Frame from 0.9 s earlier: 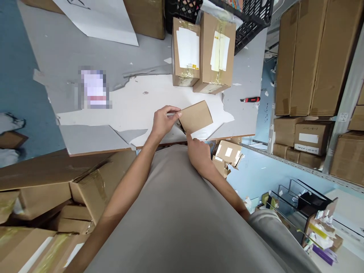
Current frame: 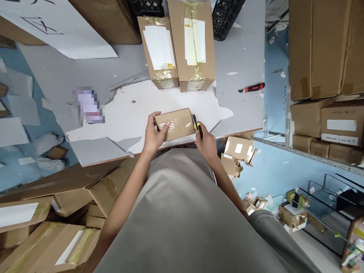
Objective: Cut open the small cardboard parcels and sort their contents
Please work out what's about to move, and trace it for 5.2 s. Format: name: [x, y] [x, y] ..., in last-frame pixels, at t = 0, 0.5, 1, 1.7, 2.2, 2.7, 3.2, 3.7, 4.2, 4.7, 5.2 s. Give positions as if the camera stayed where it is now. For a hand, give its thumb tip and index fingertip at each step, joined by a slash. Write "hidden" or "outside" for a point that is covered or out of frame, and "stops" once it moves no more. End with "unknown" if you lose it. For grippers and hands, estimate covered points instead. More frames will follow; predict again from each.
small cardboard parcel: [175, 124] [174, 124] [174, 125] [168, 126] [158, 128] [179, 125] stops
yellow and black utility knife: [198, 127] [195, 128] [194, 128] [201, 132] [192, 124] [205, 119] [174, 132] [169, 130] [166, 128] [204, 119] [213, 117]
left hand: [170, 122]/[161, 113] [170, 122]/[160, 114] [170, 122]/[160, 115] [161, 126]/[149, 116] [133, 132]/[134, 131] [157, 129]/[154, 120] [164, 133]/[161, 122] [165, 132]/[161, 122] [164, 131]/[161, 121] [162, 131]/[159, 122] [160, 131]/[154, 123]
right hand: [197, 131]/[197, 122] [196, 132]/[196, 122] [197, 133]/[197, 117] [200, 135]/[200, 126] [188, 121]/[187, 122] [203, 122]/[200, 114] [174, 133]/[172, 127] [174, 131]/[168, 127] [170, 128]/[167, 126] [206, 120]/[199, 117] [212, 118]/[206, 117]

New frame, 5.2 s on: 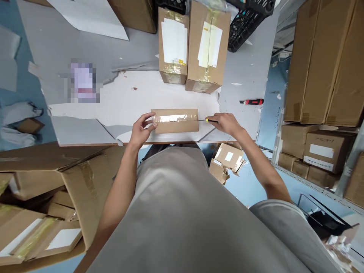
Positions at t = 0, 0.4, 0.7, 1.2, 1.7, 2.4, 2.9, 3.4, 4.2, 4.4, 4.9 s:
small cardboard parcel: [175, 121] [164, 123] [167, 121] [167, 123] [167, 124] [167, 124] [166, 125] [166, 124] [166, 123] [168, 127] [168, 127]
yellow and black utility knife: [212, 121] [199, 128] [193, 130] [174, 129] [119, 143] [105, 144] [115, 154] [176, 140] [188, 134] [191, 140] [196, 138]
left hand: [157, 125]/[153, 115] [140, 126]/[134, 117] [147, 126]/[143, 118] [147, 111]/[151, 108] [153, 117]/[153, 115] stops
right hand: [211, 122]/[206, 120] [189, 122]/[193, 127] [188, 122]/[192, 126] [183, 122]/[189, 128] [159, 139]/[160, 127] [152, 139]/[157, 127] [153, 152]/[158, 140] [190, 136]/[194, 125] [187, 130]/[188, 119] [190, 138]/[190, 126] [190, 141]/[192, 130]

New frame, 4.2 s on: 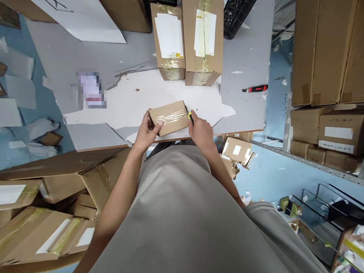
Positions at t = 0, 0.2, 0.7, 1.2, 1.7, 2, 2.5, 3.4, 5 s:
small cardboard parcel: [169, 118] [172, 122] [173, 122] [173, 118] [171, 115] [186, 111] [183, 108] [173, 113] [173, 114]
yellow and black utility knife: [191, 118] [193, 125] [194, 124] [217, 115] stops
left hand: [164, 122]/[154, 107] [166, 123]/[156, 110] [167, 124]/[157, 111] [165, 120]/[155, 108] [161, 116]/[156, 111] [139, 107]/[150, 111] [160, 108]/[161, 111] [161, 129]/[158, 117] [178, 122]/[172, 108]
right hand: [191, 123]/[191, 112] [194, 130]/[194, 119] [195, 133]/[196, 122] [214, 118]/[217, 112] [186, 112]/[195, 98] [204, 107]/[206, 101] unknown

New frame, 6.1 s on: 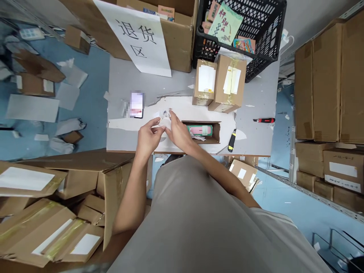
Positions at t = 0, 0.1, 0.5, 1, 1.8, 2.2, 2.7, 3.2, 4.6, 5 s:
small cardboard parcel: [201, 133] [201, 133] [201, 133] [199, 133] [203, 126] [207, 134] [204, 129] [204, 129] [208, 109] [208, 109]
green and pink product box: [200, 130] [200, 130] [200, 130] [200, 130] [200, 130] [200, 130] [204, 129] [203, 129] [210, 126] [213, 120]
crumpled white packing paper: [165, 121] [160, 124] [165, 127] [177, 121] stops
left hand: [165, 127]/[161, 118] [161, 128]/[158, 121] [163, 130]/[164, 124] [182, 135]/[185, 130] [185, 128]/[188, 122] [196, 129]/[198, 127] [196, 130]/[198, 129] [200, 131]/[201, 131] [195, 134]/[193, 125] [200, 135]/[193, 120]
right hand: [167, 128]/[166, 113] [164, 129]/[162, 118] [170, 134]/[169, 124] [213, 134]/[214, 131] [221, 133]/[219, 137] [220, 131]/[219, 128] [214, 129]/[210, 123] [215, 127]/[211, 121] [226, 109]/[218, 103] [226, 111]/[225, 106]

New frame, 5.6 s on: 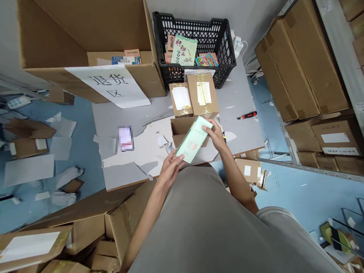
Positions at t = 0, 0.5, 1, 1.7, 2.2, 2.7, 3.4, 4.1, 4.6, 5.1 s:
green and pink product box: [194, 140] [196, 140] [190, 139] [193, 140] [193, 138] [180, 152] [187, 132] [185, 128] [153, 91] [115, 25]
right hand: [203, 124]/[201, 122] [200, 124]/[201, 123] [194, 121]/[198, 122] [196, 123]/[197, 122] [197, 123]/[203, 122] [178, 178]/[181, 176] [205, 138]/[208, 140] [199, 140]/[202, 135] [160, 108]/[170, 105] [128, 47]/[137, 46]

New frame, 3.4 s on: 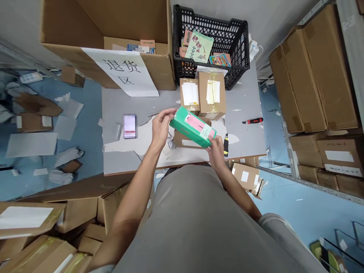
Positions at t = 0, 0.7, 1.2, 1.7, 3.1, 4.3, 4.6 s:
small cardboard parcel: [188, 139] [188, 139] [188, 139] [188, 139] [193, 130] stops
green and pink product box: [193, 127] [192, 124] [169, 85] [141, 15] [157, 47] stops
crumpled white packing paper: [170, 141] [170, 141] [170, 141] [170, 141] [159, 133] [157, 159] hidden
left hand: [173, 115]/[176, 111] [175, 110]/[175, 105] [167, 107]/[160, 98] [139, 42]/[137, 31] [159, 134]/[160, 132] [165, 158]/[167, 152] [159, 139]/[160, 135]
right hand: [210, 136]/[212, 139] [203, 137]/[206, 133] [170, 99]/[179, 98] [147, 35]/[156, 36] [199, 136]/[200, 126] [201, 141]/[201, 130] [204, 139]/[206, 128]

